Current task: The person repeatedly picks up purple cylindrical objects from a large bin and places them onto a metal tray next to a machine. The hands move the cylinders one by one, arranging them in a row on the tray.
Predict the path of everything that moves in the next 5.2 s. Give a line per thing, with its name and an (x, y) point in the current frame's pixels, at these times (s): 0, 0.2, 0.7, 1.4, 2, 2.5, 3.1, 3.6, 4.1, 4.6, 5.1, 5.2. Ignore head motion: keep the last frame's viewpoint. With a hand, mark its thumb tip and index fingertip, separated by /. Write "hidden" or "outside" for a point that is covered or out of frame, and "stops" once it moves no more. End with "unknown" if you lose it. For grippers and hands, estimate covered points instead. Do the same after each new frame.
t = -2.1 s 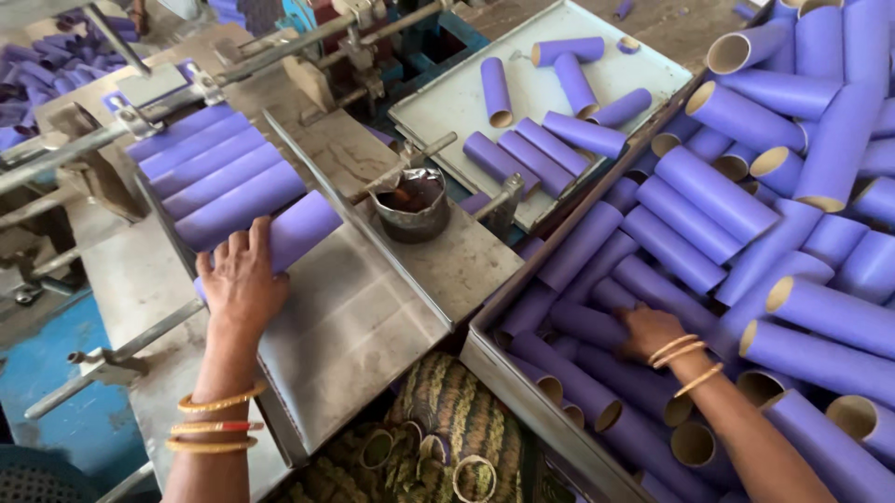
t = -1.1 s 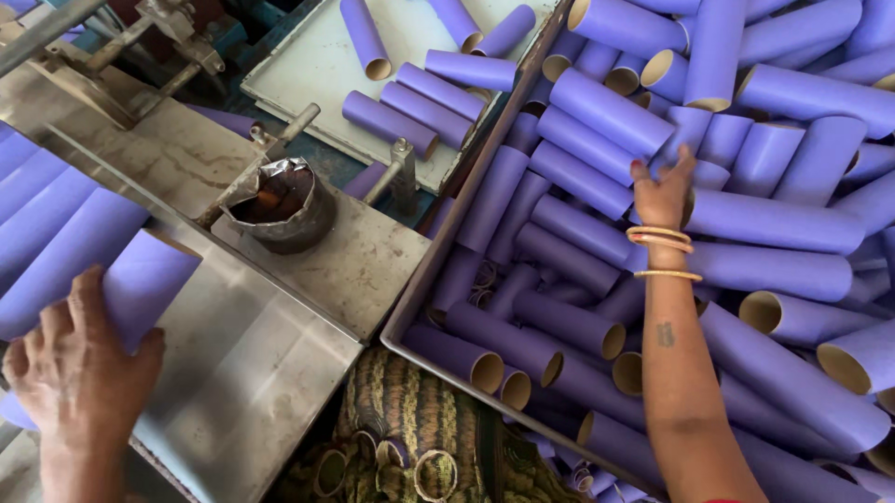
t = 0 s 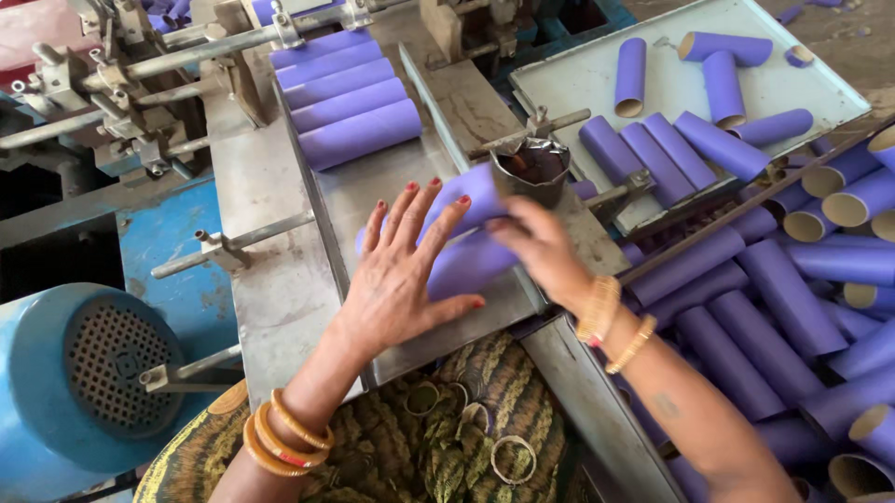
purple cardboard tube: (441, 207) (407, 192) (376, 152) (423, 113) stops
purple cardboard tube: (461, 265) (428, 234) (388, 187) (445, 136) stops
purple cardboard tube: hidden hidden (779, 275) (879, 218) (421, 184) (401, 172) (449, 150) stops
purple cardboard tube: hidden hidden hidden hidden hidden hidden (700, 289) (860, 252) (464, 222) (372, 164) (382, 141) (382, 141)
purple cardboard tube: hidden hidden hidden hidden hidden hidden hidden hidden (648, 295) (634, 301) (717, 286) (758, 292)
left hand: (474, 300)/(451, 197) (424, 266)/(411, 193) (377, 211)/(356, 157) (559, 320)/(587, 256) (373, 235)/(364, 167) (375, 229)/(363, 180) (459, 301)/(462, 248) (541, 338)/(544, 268) (437, 258)/(445, 182) (353, 219)/(343, 170) (463, 286)/(459, 215) (504, 316)/(505, 234)
right hand: (495, 229)/(488, 202) (474, 241)/(484, 176) (768, 300)/(811, 278) (842, 282)/outside (720, 279)/(745, 241) (703, 291)/(699, 280) (712, 293)/(730, 275) (878, 272)/outside (690, 232)/(686, 226) (625, 303)/(638, 283) (769, 295)/(762, 266) (819, 308)/(809, 276)

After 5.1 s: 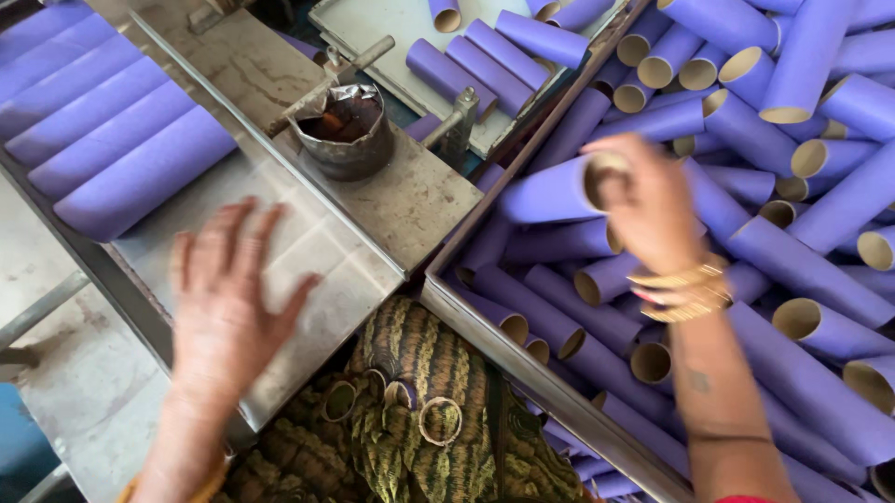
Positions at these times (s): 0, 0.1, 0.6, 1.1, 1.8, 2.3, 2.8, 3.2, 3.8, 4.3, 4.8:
purple cardboard tube: (562, 190) (590, 188) (296, 218) (177, 186) (104, 131) (104, 131) (104, 131) (104, 131) (104, 131) (104, 131) hidden
purple cardboard tube: hidden hidden (596, 208) (561, 209) (287, 206) (167, 180) (128, 166) stops
purple cardboard tube: (559, 240) (559, 240) (559, 240) (547, 253) (333, 252) (209, 215) (195, 194) (100, 132) stops
purple cardboard tube: hidden hidden hidden hidden (644, 206) (644, 206) (644, 193) (684, 143) (190, 209) (135, 167) (135, 167)
purple cardboard tube: hidden hidden hidden hidden hidden hidden (599, 272) (599, 272) (565, 252) (566, 216) (224, 209)
left hand: (318, 278)/(276, 203) (368, 296)/(330, 210) (285, 259)/(259, 187) (200, 243)/(148, 184) (188, 237)/(143, 198) (219, 249)/(159, 191) (214, 248)/(169, 200) (375, 293)/(344, 216) (188, 268)/(132, 188) (395, 302)/(457, 244) (229, 263)/(171, 202)
right hand: (612, 181)/(599, 156) (649, 182)/(633, 155) (636, 243)/(636, 182) (599, 240)/(580, 219) (406, 204)/(391, 184) (483, 175)/(476, 146) (654, 251)/(687, 205) (706, 172)/(765, 136) (580, 287)/(591, 244) (599, 284)/(600, 187) (527, 245)/(537, 196)

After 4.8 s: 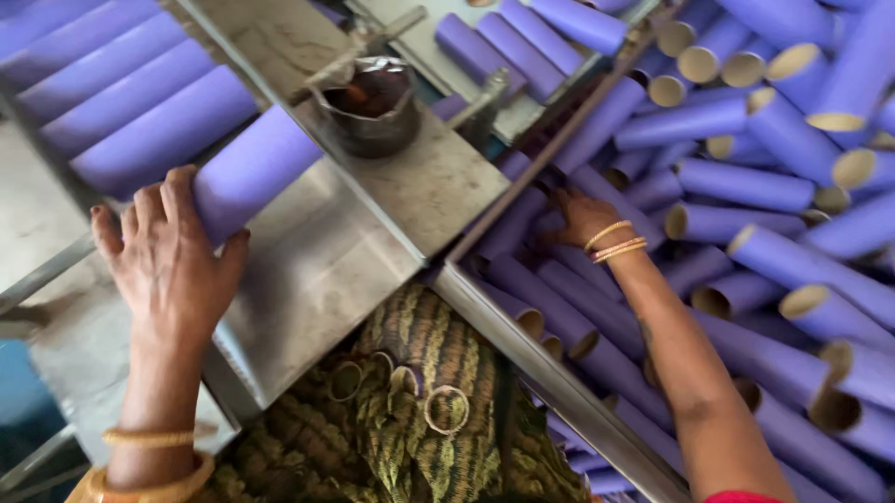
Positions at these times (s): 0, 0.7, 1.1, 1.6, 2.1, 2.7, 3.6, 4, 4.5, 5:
purple cardboard tube: (240, 182) (137, 189) (102, 206) outside outside outside outside outside outside hidden
purple cardboard tube: hidden (592, 215) (508, 63) (137, 234) (140, 221) (36, 189) stops
purple cardboard tube: hidden (599, 258) (488, 184) (203, 271) (206, 256) (158, 214) outside stops
purple cardboard tube: hidden hidden hidden hidden (568, 234) (670, 144) (64, 312) (40, 311) outside outside
purple cardboard tube: hidden hidden hidden hidden hidden hidden hidden hidden (598, 235) (204, 364)
left hand: (240, 236)/(185, 169) (183, 198)/(132, 156) (150, 182)/(120, 160) (295, 270)/(217, 186) (287, 254)/(199, 181) (240, 215)/(163, 159) (234, 223)/(193, 167) (260, 211)/(193, 168) (264, 212)/(207, 172) (366, 282)/(336, 207)
right hand: (539, 243)/(553, 193) (630, 213)/(663, 189) (588, 163)/(615, 115) (341, 249)/(320, 193) (598, 235)/(610, 194) (700, 170)/(740, 121) (559, 196)/(557, 176) (571, 235)/(577, 216) (675, 128)/(702, 99) (507, 238)/(524, 169)

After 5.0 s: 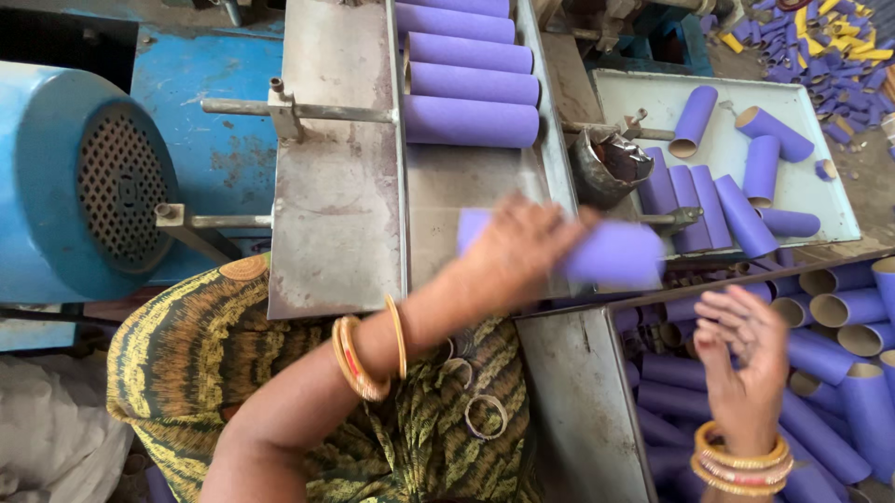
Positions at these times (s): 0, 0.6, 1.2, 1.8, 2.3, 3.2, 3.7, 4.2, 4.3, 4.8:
purple cardboard tube: (562, 246) (484, 133) (498, 41) stops
purple cardboard tube: hidden hidden (805, 360) (491, 162) (488, 141) (480, 72) stops
purple cardboard tube: hidden hidden hidden hidden hidden (553, 212) (479, 117) (485, 43) stops
purple cardboard tube: hidden hidden hidden hidden hidden hidden hidden (827, 263) (712, 214) (488, 150)
left hand: (547, 278)/(592, 216) (470, 169)/(485, 123) (584, 291)/(616, 200) (481, 178)/(509, 127) (472, 169)/(490, 125) (556, 247)/(590, 185) (466, 148)/(489, 100) (526, 161)/(517, 97) (552, 182)/(540, 97) (481, 177)/(492, 117)
right hand: (703, 325)/(735, 291) (621, 391)/(615, 372) (806, 375)/(856, 347) (667, 356)/(682, 342) (649, 376)/(646, 361) (717, 328)/(729, 315) (614, 407)/(630, 383) (834, 302)/outside (756, 249)/(809, 210) (634, 205)/(640, 173)

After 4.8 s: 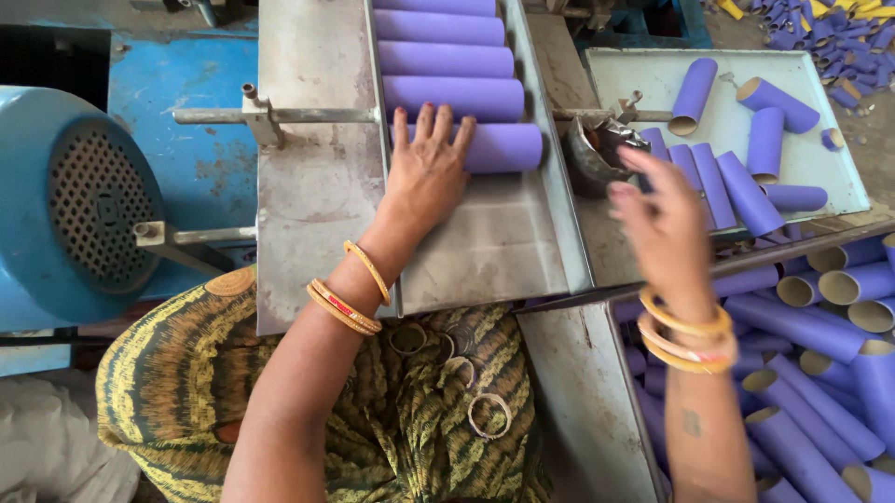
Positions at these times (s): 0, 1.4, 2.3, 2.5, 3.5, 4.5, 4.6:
purple cardboard tube: (470, 147) (447, 83) (447, 83) (447, 83) (447, 83) hidden hidden
purple cardboard tube: hidden hidden (460, 124) (462, 122) outside stops
purple cardboard tube: hidden hidden hidden (789, 320) (443, 101) (447, 19) (447, 19)
purple cardboard tube: hidden hidden hidden hidden (771, 327) (461, 82) (452, 77)
left hand: (465, 175)/(469, 113) (471, 167)/(453, 109) (442, 173)/(437, 120) (442, 173)/(436, 120) (452, 168)/(446, 113) (441, 167)/(464, 101) (432, 159)/(446, 102)

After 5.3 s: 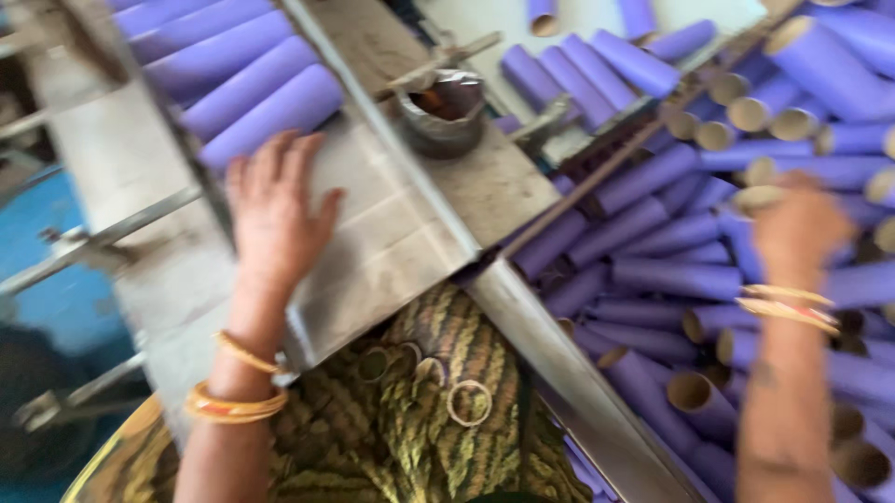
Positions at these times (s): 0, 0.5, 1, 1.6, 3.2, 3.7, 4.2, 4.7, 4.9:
purple cardboard tube: (273, 119) (287, 93) (287, 93) (287, 93) hidden hidden hidden hidden hidden
purple cardboard tube: (755, 238) (502, 254) (295, 133) (312, 81) (312, 81) (312, 81) hidden hidden hidden
purple cardboard tube: hidden hidden (673, 282) (767, 165) (310, 130) (303, 105) (202, 94) (202, 94) hidden
purple cardboard tube: hidden hidden hidden hidden hidden (672, 235) (537, 197) (258, 117) (258, 93)
purple cardboard tube: hidden hidden hidden hidden hidden hidden hidden (314, 164) (311, 136)
left hand: (341, 196)/(315, 134) (482, 273)/(515, 188) (266, 165)/(265, 116) (479, 258)/(473, 160) (293, 188)/(263, 151) (304, 169)/(274, 128) (296, 139)/(255, 111) (330, 193)/(264, 109) (306, 177)/(268, 112)
right hand: (768, 201)/(779, 197) (634, 217)/(638, 193) (657, 299)/(670, 257) (706, 213)/(750, 168) (699, 242)/(740, 210) (685, 245)/(705, 234) unknown

